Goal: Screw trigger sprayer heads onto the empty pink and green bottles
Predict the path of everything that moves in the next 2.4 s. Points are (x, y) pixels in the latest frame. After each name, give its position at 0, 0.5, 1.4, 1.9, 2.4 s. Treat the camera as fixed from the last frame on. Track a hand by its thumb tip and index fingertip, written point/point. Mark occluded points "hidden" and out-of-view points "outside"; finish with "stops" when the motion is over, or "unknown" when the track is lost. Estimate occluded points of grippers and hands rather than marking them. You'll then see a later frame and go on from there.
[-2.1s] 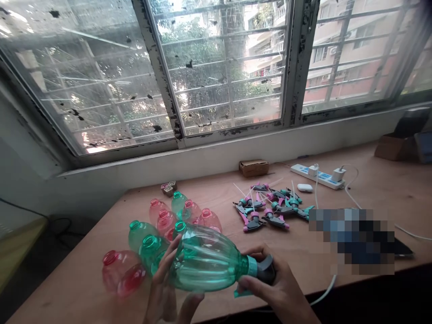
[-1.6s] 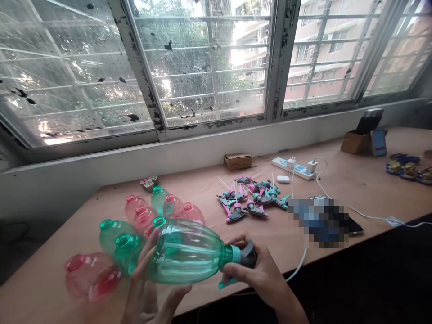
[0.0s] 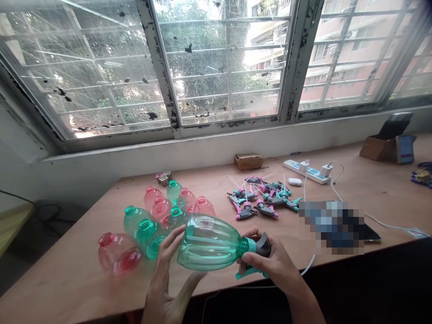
green bottle with trigger sprayer: (213, 245) (213, 245) (214, 254) (199, 279) (191, 292)
left hand: (200, 263)/(185, 234) (198, 268)/(184, 235) (182, 273)/(179, 239) (189, 309)/(168, 247) outside/(139, 275)
right hand: (240, 255)/(241, 243) (241, 259)/(241, 245) (249, 263)/(245, 254) (240, 275)/(233, 259) (282, 236)/(234, 246)

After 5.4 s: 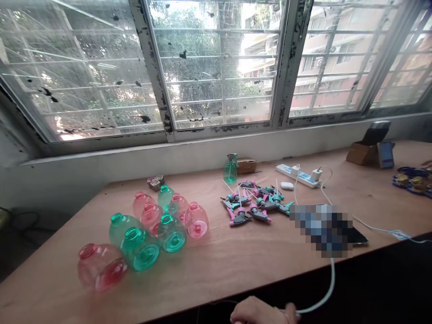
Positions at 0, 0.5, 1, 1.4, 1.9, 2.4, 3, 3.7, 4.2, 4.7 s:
pink ribbed plastic bottle: (196, 221) (196, 221) (196, 221) (211, 241) (203, 236) (195, 233) (187, 239) (195, 238) (205, 240) (201, 251)
pink and grey trigger sprayer head: (239, 219) (239, 219) (239, 219) (240, 224) (240, 230) (219, 250) (249, 223) (318, 221) (258, 229) (258, 245)

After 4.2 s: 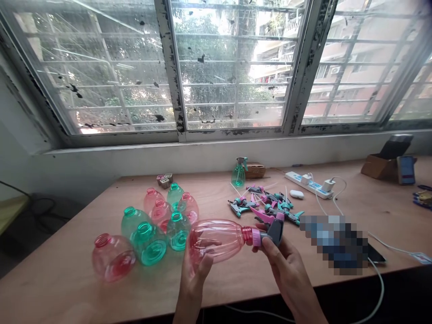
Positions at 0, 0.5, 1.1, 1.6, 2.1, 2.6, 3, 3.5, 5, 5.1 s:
pink ribbed plastic bottle: (216, 240) (214, 250) (220, 253) (221, 249) (222, 248) (222, 243) (218, 250) (216, 252) hidden (218, 252)
pink and grey trigger sprayer head: (269, 234) (270, 250) (278, 252) (276, 248) (277, 247) (276, 245) (274, 246) (271, 247) stops
left hand: (207, 251)/(201, 227) (208, 276)/(189, 224) (222, 278)/(193, 230) (221, 273)/(194, 229) (218, 268)/(196, 228) (214, 259)/(200, 230) (217, 267)/(197, 229) (218, 270)/(197, 231) unknown
right hand: (264, 236)/(257, 225) (248, 262)/(248, 247) (253, 252)/(253, 255) (253, 247)/(252, 252) (255, 245)/(255, 250) (253, 243)/(253, 249) (252, 246)/(250, 250) (248, 249)/(247, 250) (251, 248)/(250, 252) (251, 249)/(250, 253)

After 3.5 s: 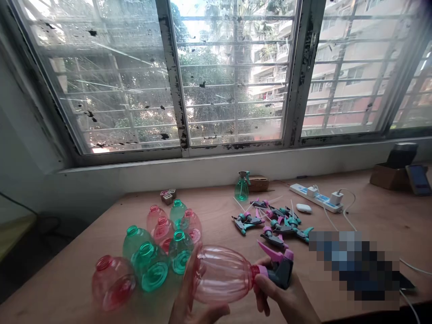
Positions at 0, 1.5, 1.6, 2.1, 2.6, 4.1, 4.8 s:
pink ribbed plastic bottle: (222, 275) hidden (224, 275) (228, 268) (231, 266) stops
pink and grey trigger sprayer head: (280, 270) (282, 272) (282, 273) (277, 267) (272, 260) stops
right hand: (256, 273)/(255, 273) (258, 272)/(258, 276) (258, 273)/(258, 277) (256, 267)/(257, 269) (254, 259)/(255, 265) stops

